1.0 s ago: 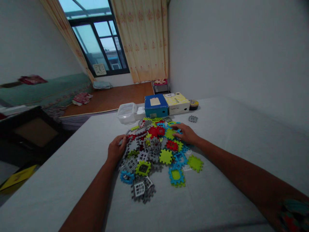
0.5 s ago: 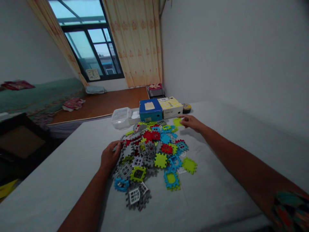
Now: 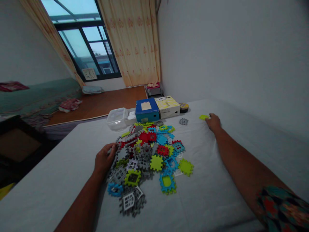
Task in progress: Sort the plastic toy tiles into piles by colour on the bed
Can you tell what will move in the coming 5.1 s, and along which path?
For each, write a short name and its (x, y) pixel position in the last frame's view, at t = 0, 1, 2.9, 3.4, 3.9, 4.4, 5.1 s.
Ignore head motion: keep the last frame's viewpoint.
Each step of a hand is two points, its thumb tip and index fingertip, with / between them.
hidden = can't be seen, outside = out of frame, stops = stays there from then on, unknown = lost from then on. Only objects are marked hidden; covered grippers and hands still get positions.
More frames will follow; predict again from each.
blue open frame tile: (170, 129) (171, 129) hidden hidden (226, 121) stops
lime green open frame tile: hidden hidden (170, 129) (170, 129) (170, 129) (171, 130) (203, 118)
left hand: (116, 147)/(117, 146) (105, 145)/(110, 145) (107, 145)/(112, 146) stops
right hand: (205, 118)/(206, 115) (173, 128)/(172, 126) unknown

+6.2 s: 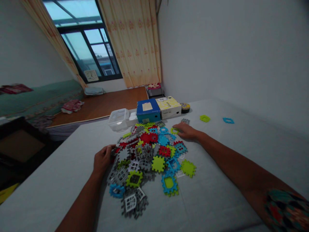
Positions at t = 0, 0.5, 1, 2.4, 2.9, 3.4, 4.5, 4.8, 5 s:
lime green open frame tile: (174, 131) (199, 115) (205, 118) stops
grey plastic tile: hidden hidden hidden hidden (171, 137) (172, 133) (189, 119) stops
right hand: (178, 134)/(172, 130) (197, 118)/(198, 114) (204, 121)/(207, 116) (186, 124)/(187, 120) (172, 142)/(163, 135) (169, 137)/(164, 132) (183, 122)/(183, 117) (185, 123)/(186, 119) (182, 122)/(181, 118)

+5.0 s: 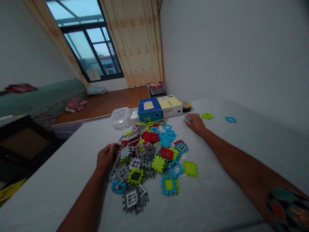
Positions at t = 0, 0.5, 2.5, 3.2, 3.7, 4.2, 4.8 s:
solid blue tile: (166, 142) (166, 141) (232, 119) stops
blue plastic tile: hidden hidden hidden (169, 135) (170, 136) (171, 136) (204, 110)
right hand: (183, 121)/(182, 117) (167, 139)/(164, 137) (242, 116)/(242, 117) (173, 134)/(171, 131) (169, 140)/(166, 133) (171, 138)/(170, 133) (202, 114)/(205, 111)

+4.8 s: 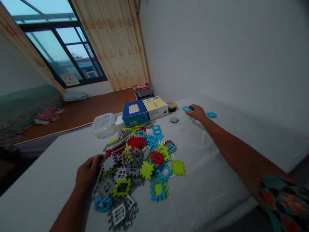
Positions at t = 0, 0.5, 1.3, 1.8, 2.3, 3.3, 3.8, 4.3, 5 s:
blue plastic tile: (187, 109) (211, 114) (211, 114) (211, 114) hidden hidden hidden hidden hidden
blue open frame tile: (156, 128) (156, 128) (157, 127) (166, 119) (211, 113) (211, 114) hidden hidden hidden
blue open frame tile: (157, 131) (157, 131) (157, 131) (157, 131) (157, 131) (164, 129) (212, 110) (213, 114) (213, 114)
blue tile with grey window: (170, 148) (170, 148) (170, 148) (170, 148) (170, 148) (170, 148) (170, 148) (170, 148) (172, 134)
right hand: (187, 113)/(189, 110) (208, 115)/(214, 113) (157, 129)/(156, 125) (166, 122)/(166, 118) (208, 113)/(214, 112) (165, 133)/(164, 128) (207, 112)/(213, 109) unknown

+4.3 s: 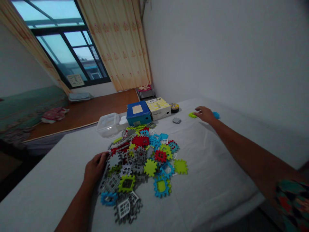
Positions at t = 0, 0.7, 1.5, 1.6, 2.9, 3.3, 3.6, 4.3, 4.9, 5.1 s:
blue tile with grey window: (173, 146) (174, 134) (216, 110) (213, 113) (213, 113) hidden hidden hidden hidden hidden
solid blue tile: (154, 139) (154, 139) (154, 139) (154, 139) (176, 124) (215, 110) (213, 113) stops
light grey frame tile: hidden hidden hidden hidden hidden hidden hidden hidden (154, 147) (162, 130)

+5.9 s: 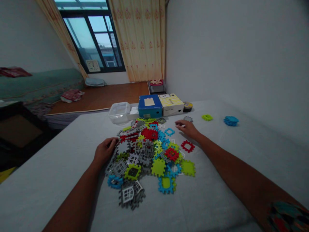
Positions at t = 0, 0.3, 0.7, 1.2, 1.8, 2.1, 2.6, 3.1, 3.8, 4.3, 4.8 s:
blue open frame tile: (169, 132) (170, 133) (176, 130) (235, 127) (236, 129) stops
red open frame tile: (188, 146) (188, 146) (188, 146) (188, 146) (188, 146) (194, 138) (199, 137) (201, 139) (201, 139) (201, 139) hidden
red tile with lattice window: (172, 154) (172, 154) (172, 154) (172, 154) (172, 154) (172, 154) (172, 154) (173, 156) (200, 137) stops
right hand: (177, 126)/(175, 123) (172, 138)/(167, 130) (176, 132)/(176, 126) (229, 127)/(237, 127) (191, 153)/(181, 140) (194, 146)/(190, 137) (200, 143)/(195, 133) (174, 165)/(164, 152) (197, 143)/(194, 133) (175, 158)/(169, 143) (177, 147)/(175, 144)

